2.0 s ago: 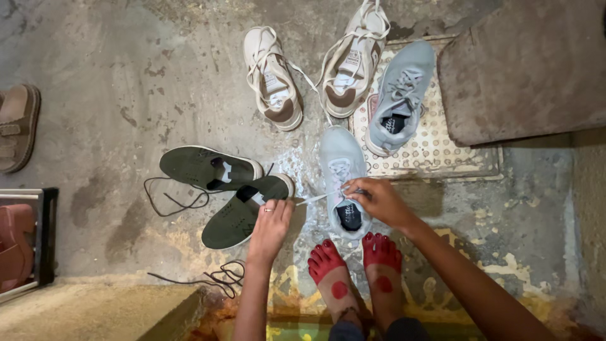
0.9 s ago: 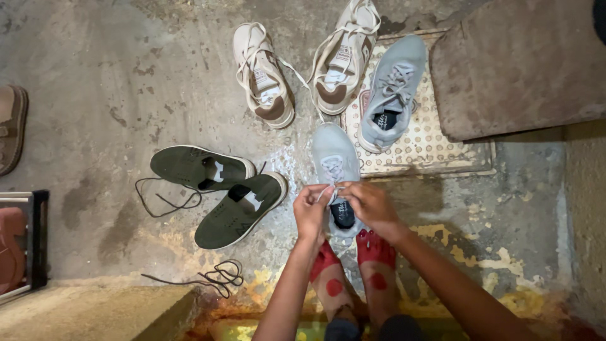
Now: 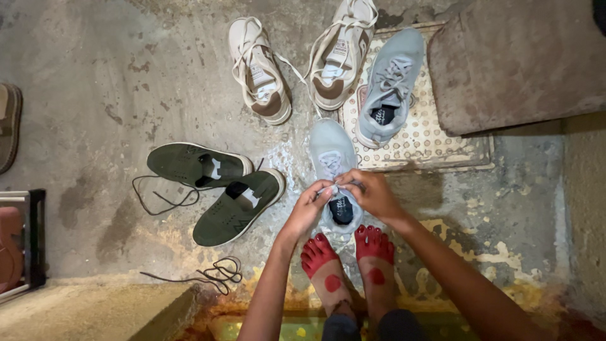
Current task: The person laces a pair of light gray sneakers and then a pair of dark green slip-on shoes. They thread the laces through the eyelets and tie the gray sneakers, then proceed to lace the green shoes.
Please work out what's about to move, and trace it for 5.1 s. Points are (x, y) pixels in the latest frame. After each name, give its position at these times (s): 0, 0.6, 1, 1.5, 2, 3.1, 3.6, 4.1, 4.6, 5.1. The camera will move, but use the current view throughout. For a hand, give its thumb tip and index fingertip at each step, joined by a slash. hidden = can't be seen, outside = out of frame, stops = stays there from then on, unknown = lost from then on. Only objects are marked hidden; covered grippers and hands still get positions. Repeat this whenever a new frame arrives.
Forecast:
left hand: (330, 191)/(335, 190) (332, 191)/(325, 179) (331, 193)/(326, 187) (331, 196)/(330, 183) (332, 187)/(331, 185) (330, 185)/(331, 182) (327, 182)/(330, 183) (329, 184)/(331, 185) (328, 183)/(330, 182) (324, 178)/(329, 187)
right hand: (347, 186)/(340, 185) (352, 190)/(341, 185) (351, 189)/(342, 191) (349, 192)/(339, 189) (345, 193)/(341, 182) (348, 183)/(345, 183) (337, 194)/(344, 170) (342, 187)/(343, 187) (348, 176)/(346, 180) (343, 176)/(347, 181)

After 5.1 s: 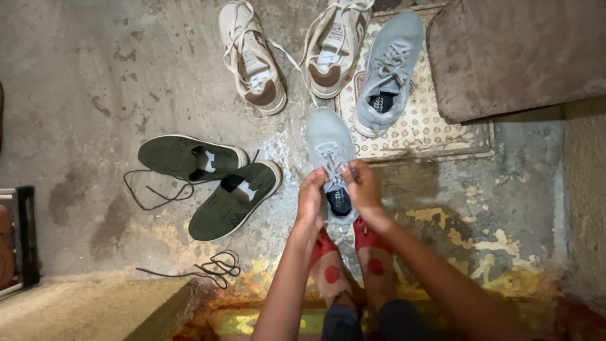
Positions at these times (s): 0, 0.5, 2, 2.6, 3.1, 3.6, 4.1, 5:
light gray sneaker: (331, 164) (332, 163) (404, 134) (401, 130) (402, 128) (391, 135) (470, 195) (428, 195)
light gray sneaker: (388, 73) (388, 73) (428, 128) (437, 120) (437, 120) (434, 120) (515, 199) (462, 204)
dark green shoe: (234, 201) (234, 201) (234, 201) (234, 201) (234, 201) (234, 201) (234, 201) (186, 228)
left hand: (321, 170)/(326, 180) (314, 172)/(323, 181) (395, 204)/(408, 184) (421, 196)/(411, 169) (408, 214)/(413, 178) (373, 178)/(357, 154) (429, 242)/(425, 212) (237, 176)/(233, 171)
right hand: (341, 168)/(344, 173) (339, 169)/(343, 173) (445, 149)/(451, 134) (588, 93)/outside outside (441, 160)/(448, 140) (504, 250)/(516, 227) (403, 222)/(403, 210)

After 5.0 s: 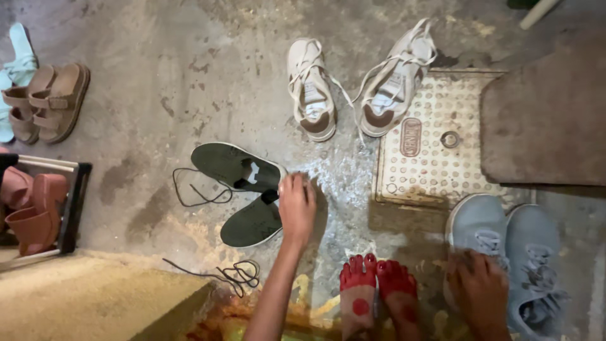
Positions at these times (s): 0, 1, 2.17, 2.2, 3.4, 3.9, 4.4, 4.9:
dark green shoe: (237, 167) (260, 158) (406, 215) (407, 216) (412, 206) (418, 218) (421, 213) (422, 202)
dark green shoe: (258, 218) (328, 221) stops
dark shoelace: (202, 192) (202, 192) (202, 192) (202, 192) (282, 152) (540, 272) (559, 209) outside
left hand: (310, 184)/(307, 179) (283, 166)/(276, 164) (401, 240)/(392, 242) (400, 240)/(392, 242) (287, 167)/(285, 165) (451, 312)/(457, 301) (412, 239)/(412, 250) (397, 198)/(398, 192)
right hand: (453, 273)/(456, 262) (457, 277)/(453, 262) (432, 244)/(437, 235) (432, 245)/(437, 237) (420, 241)/(413, 235) (554, 231)/(542, 217) (499, 216)/(503, 215) outside

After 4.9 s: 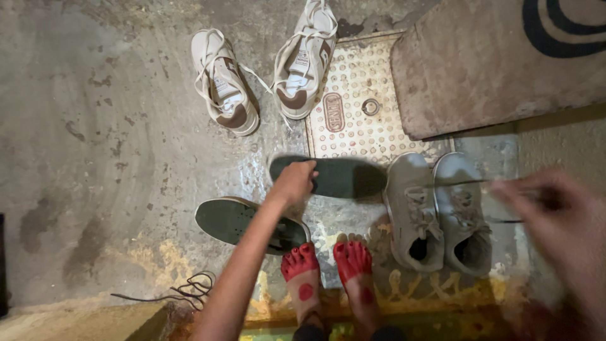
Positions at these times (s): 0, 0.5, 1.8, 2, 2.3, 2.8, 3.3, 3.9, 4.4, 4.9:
dark green shoe: (329, 177) (318, 167) (320, 177) (320, 182) (319, 194) stops
dark shoelace: (469, 183) (476, 181) (423, 172) (424, 172) (415, 170) (415, 171) (414, 172) (416, 176) stops
left hand: (310, 179)/(309, 173) (338, 196)/(342, 175) (315, 197)/(319, 165) (324, 199)/(320, 181) (325, 211)/(321, 195) (326, 214)/(320, 200) (328, 214)/(321, 201) (316, 219)/(310, 200) (320, 232)/(319, 227) (321, 233)/(322, 227)
right hand: (478, 197)/(488, 198) (437, 228)/(447, 222) (353, 209)/(348, 198) (346, 208)/(345, 201) (348, 214)/(347, 206) (346, 222)/(345, 213) (345, 224)/(343, 217) (339, 221)/(340, 215) (334, 221)/(335, 219) (333, 223)/(331, 223)

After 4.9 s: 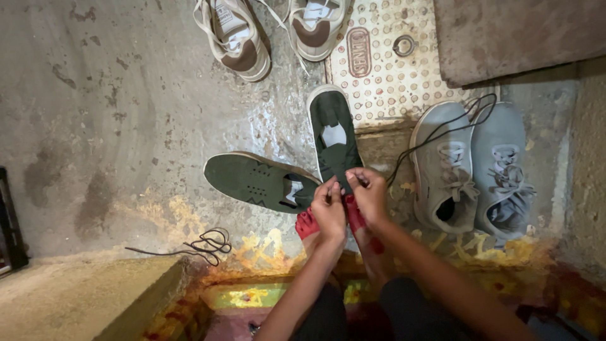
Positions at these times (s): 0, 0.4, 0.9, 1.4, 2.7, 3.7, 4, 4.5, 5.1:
dark green shoe: (334, 138) (334, 138) (334, 138) (332, 141) (305, 221) (305, 221) (305, 221) (311, 185) (300, 162)
dark shoelace: (444, 126) (444, 126) (444, 125) (442, 123) (370, 229) (331, 196) (362, 200) (371, 242) (352, 192)
left hand: (336, 185)/(337, 178) (338, 185)/(337, 177) (332, 180)/(336, 179) (324, 179)/(323, 173) (279, 157)/(282, 159) (328, 182)/(324, 172) (350, 214)/(356, 204) (328, 202)/(323, 175) (327, 164)/(328, 148)
right hand: (349, 175)/(347, 174) (350, 175)/(351, 174) (349, 174)/(351, 170) (352, 180)/(353, 171) (398, 220)/(398, 217) (331, 183)/(332, 169) (377, 162)/(379, 151) (367, 194)/(365, 186) (331, 185)/(331, 180)

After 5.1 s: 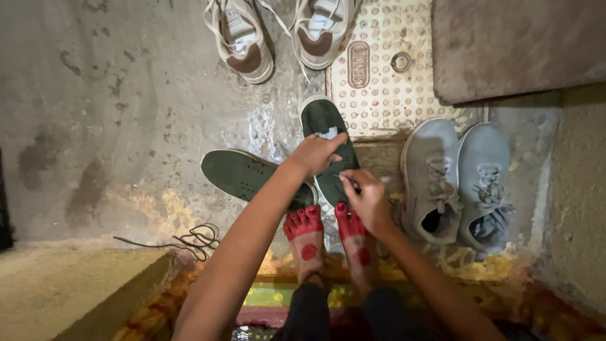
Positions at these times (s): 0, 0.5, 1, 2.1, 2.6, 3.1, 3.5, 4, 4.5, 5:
dark green shoe: (330, 150) (331, 144) (337, 142) (414, 118) (368, 134) (389, 129) (361, 137) (387, 111) (386, 97) (387, 92)
dark shoelace: (365, 189) (396, 199) (371, 183) (364, 34) (356, 40) (433, 146) (389, 139) (400, 136) (412, 130) (408, 128)
left hand: (339, 160)/(342, 143) (346, 159)/(349, 140) (336, 166)/(354, 133) (370, 149)/(350, 142) (345, 160)/(322, 157) (354, 162)/(340, 154) (332, 169)/(309, 164) (348, 153)/(344, 151) (345, 154)/(341, 150) (342, 151)/(341, 149)
right hand: (345, 180)/(345, 175) (348, 184)/(344, 171) (362, 177)/(363, 170) (385, 117)/(392, 127) (513, 93)/(489, 98) (542, 160)/(534, 157) (468, 127)/(465, 121) (370, 150)/(374, 144) (366, 145)/(366, 137) (364, 144)/(360, 137)

